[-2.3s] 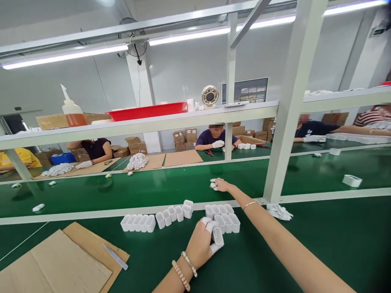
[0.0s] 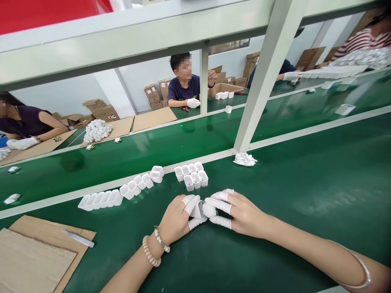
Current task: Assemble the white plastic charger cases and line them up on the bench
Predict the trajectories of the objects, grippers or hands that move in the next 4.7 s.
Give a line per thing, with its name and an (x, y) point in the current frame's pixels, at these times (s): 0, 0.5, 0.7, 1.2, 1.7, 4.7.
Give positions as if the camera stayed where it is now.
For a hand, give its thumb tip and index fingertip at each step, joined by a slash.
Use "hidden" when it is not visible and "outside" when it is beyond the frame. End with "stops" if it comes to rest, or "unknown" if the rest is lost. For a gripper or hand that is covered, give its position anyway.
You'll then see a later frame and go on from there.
white plastic charger case: (197, 209) (198, 210) (198, 210) (197, 211) (198, 209) (205, 227)
white charger circuit module: (209, 210) (209, 211) (208, 211) (207, 210) (206, 208) (215, 225)
left hand: (203, 219)/(203, 197) (203, 219)/(203, 197) (203, 219)/(203, 198) (203, 220)/(202, 199) (204, 218)/(200, 198) (216, 243)/(217, 211)
right hand: (214, 218)/(203, 201) (213, 219)/(203, 200) (213, 218)/(203, 200) (213, 217)/(203, 197) (212, 216)/(207, 199) (214, 239)/(194, 209)

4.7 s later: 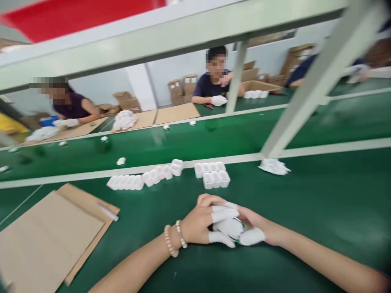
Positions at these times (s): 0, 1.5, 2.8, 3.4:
white plastic charger case: (225, 227) (237, 225) (227, 223) (226, 148)
white charger circuit module: (236, 228) (230, 224) (231, 221) hidden
left hand: (236, 246)/(240, 214) (229, 232)/(237, 215) (233, 233)/(227, 215) (191, 186)/(197, 185)
right hand: (235, 241)/(214, 207) (236, 229)/(224, 220) (221, 227)/(220, 216) (224, 153)/(223, 152)

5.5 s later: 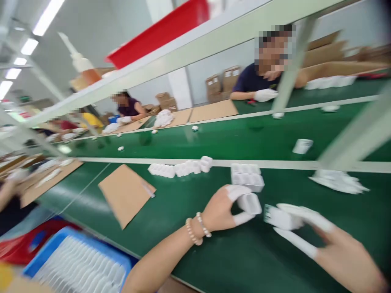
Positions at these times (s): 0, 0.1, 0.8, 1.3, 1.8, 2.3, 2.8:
white plastic charger case: (250, 203) (246, 212) (251, 222) (250, 228) (249, 228) (252, 230) (254, 233)
white charger circuit module: (280, 217) (288, 214) (293, 221) (290, 229) (288, 228) (286, 228) (274, 229)
left hand: (255, 217)/(252, 194) (254, 222)/(253, 200) (242, 211)/(254, 217) (241, 210)/(256, 222) (241, 212)/(253, 222) (247, 213)/(259, 227) (248, 214)/(262, 226)
right hand: (284, 230)/(284, 211) (287, 228)/(285, 208) (285, 240)/(285, 217) (284, 247)/(283, 220) (285, 250)/(280, 220) (281, 247)/(278, 218) (274, 255)/(263, 225)

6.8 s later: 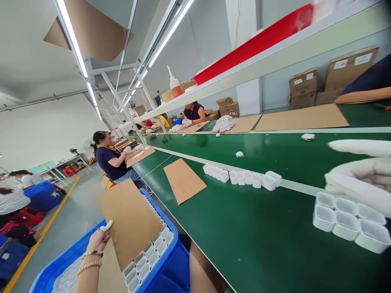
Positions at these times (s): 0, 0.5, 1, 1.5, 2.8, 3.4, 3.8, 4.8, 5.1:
white plastic charger case: (324, 218) (324, 218) (324, 218) (324, 218) (319, 217) (319, 222) (312, 219) (312, 244) (319, 255)
white charger circuit module: (239, 155) (239, 155) (239, 155) (239, 155) (239, 155) (239, 155) (255, 169) (356, 262) (349, 267)

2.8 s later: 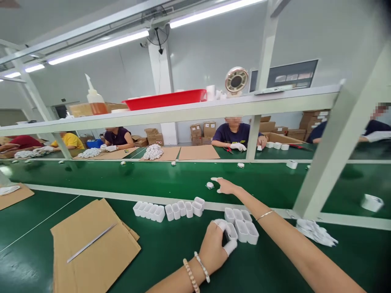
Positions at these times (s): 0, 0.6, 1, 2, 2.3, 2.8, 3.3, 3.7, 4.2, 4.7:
white plastic charger case: (230, 232) (232, 238) (229, 237) (236, 265) (242, 275) (242, 274) (242, 274) (243, 274) (243, 276) (240, 270)
white charger circuit module: (210, 186) (210, 186) (222, 201) (282, 272) (275, 276) (271, 272) (270, 270) (269, 269) (267, 267) (259, 262)
left hand: (234, 244)/(234, 238) (235, 248)/(236, 234) (235, 245)/(234, 229) (238, 258)/(249, 256) (241, 267)/(249, 267) (242, 264)/(249, 263) (239, 263)/(248, 264) (240, 264)/(249, 264) (242, 269)/(250, 271) (241, 270)/(249, 269)
right hand: (213, 186)/(212, 181) (221, 188)/(221, 184) unknown

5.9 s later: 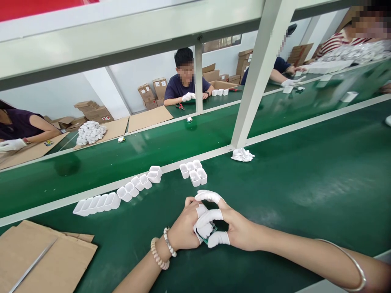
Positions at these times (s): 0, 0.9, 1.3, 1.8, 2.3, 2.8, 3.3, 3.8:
right hand: (208, 249)/(202, 234) (206, 244)/(199, 232) (206, 244)/(199, 234) (205, 243)/(197, 194) (204, 242)/(195, 194) (208, 245)/(198, 227) (209, 246)/(201, 235) (208, 242)/(196, 197)

